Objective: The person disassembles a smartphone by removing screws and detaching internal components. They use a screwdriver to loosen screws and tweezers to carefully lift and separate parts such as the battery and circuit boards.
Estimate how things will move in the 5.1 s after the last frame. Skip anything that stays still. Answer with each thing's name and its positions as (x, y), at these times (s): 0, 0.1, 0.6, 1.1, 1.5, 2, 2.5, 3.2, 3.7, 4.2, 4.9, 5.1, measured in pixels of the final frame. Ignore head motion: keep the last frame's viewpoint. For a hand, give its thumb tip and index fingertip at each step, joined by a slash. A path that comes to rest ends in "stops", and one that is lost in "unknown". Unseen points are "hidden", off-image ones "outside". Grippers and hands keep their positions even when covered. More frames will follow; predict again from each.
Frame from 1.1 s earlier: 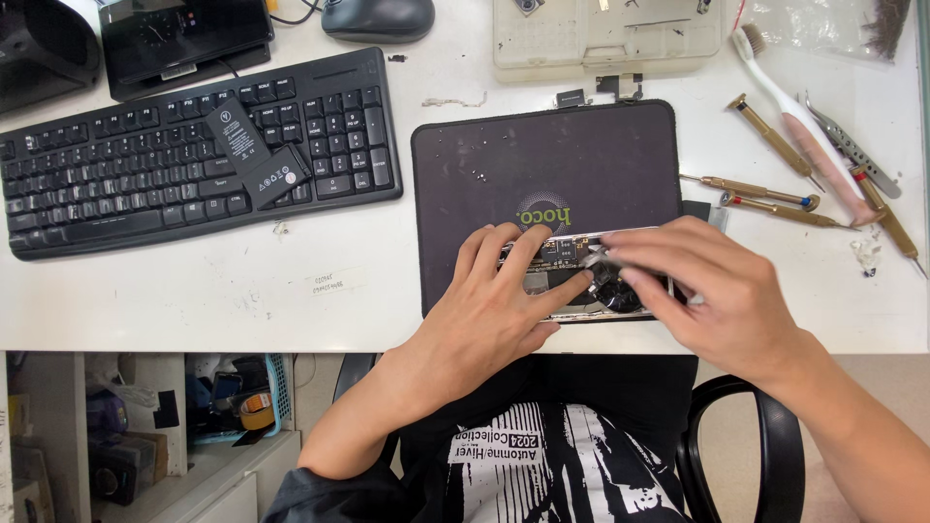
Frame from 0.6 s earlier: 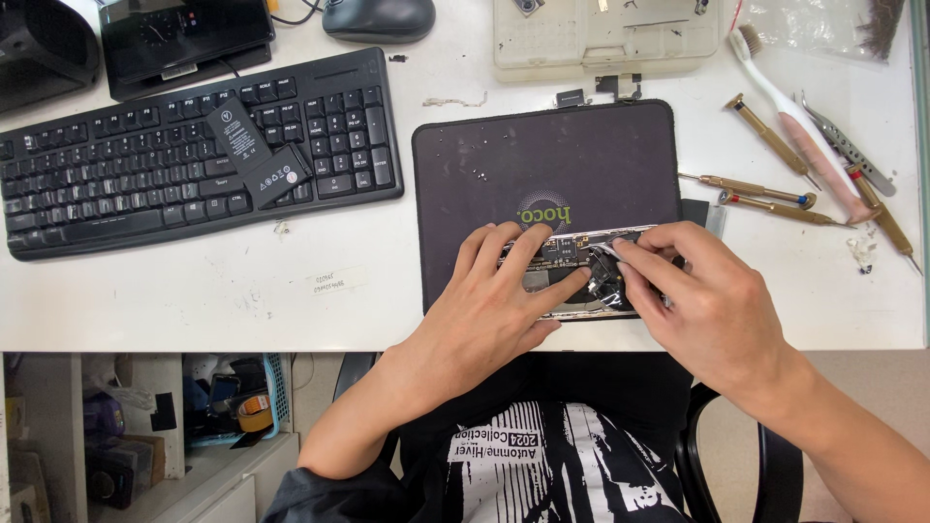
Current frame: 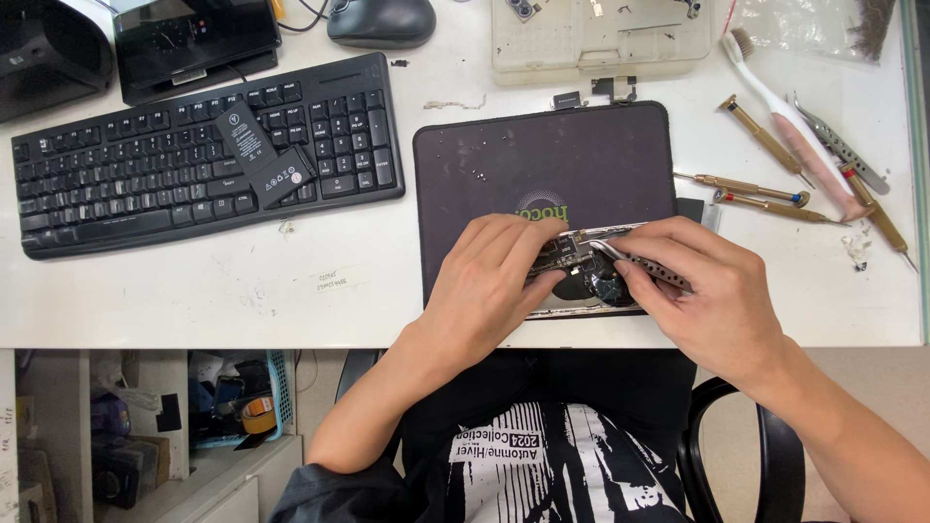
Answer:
phone logic board: (552, 254) (557, 253) (504, 252) (344, 231) stops
curved perforated metal tweezers: (644, 264) (652, 266) (711, 257) (720, 250) (729, 243) (727, 222) (753, 227) stops
open smartphone housing: (587, 273) (587, 273) (587, 273) (587, 273) (587, 273) (582, 270) (581, 269) (583, 269) (583, 269) (579, 269) (662, 249) (653, 244)
left hand: (557, 277)/(558, 227) (560, 277)/(564, 227) (500, 276)/(503, 229) (344, 249)/(340, 215) (357, 252)/(351, 218) (521, 306)/(518, 242) (551, 323)/(548, 212) (455, 259)/(458, 244) (448, 300)/(465, 256) (520, 321)/(506, 217) (534, 245)/(542, 208) (533, 238)/(541, 194)
right hand: (625, 264)/(616, 238) (632, 264)/(626, 237) (689, 249)/(690, 223) (702, 238)/(707, 221) (709, 229)/(714, 214) (684, 246)/(689, 224) (617, 278)/(631, 245) (736, 261)/(737, 248) (803, 270)/(777, 230) (599, 319)/(591, 226) (726, 284)/(634, 183) (722, 269)/(633, 190)

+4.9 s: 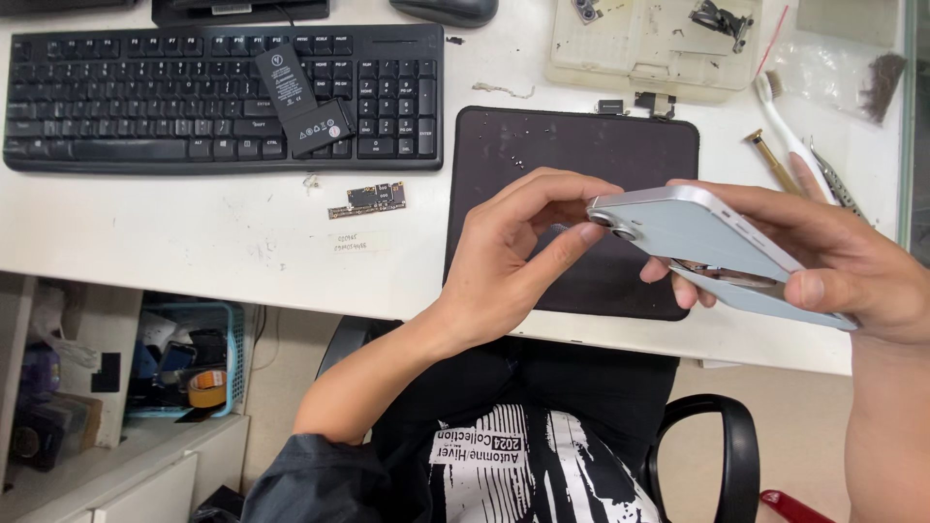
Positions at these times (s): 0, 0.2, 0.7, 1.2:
open smartphone housing: (718, 254) (708, 249) (612, 250) (600, 262)
left hand: (593, 233)/(608, 197) (589, 227)/(606, 185) (556, 288)/(561, 175) (549, 309)/(556, 210)
right hand: (776, 294)/(679, 193) (775, 280)/(675, 200) (618, 312)/(633, 181) (633, 321)/(640, 219)

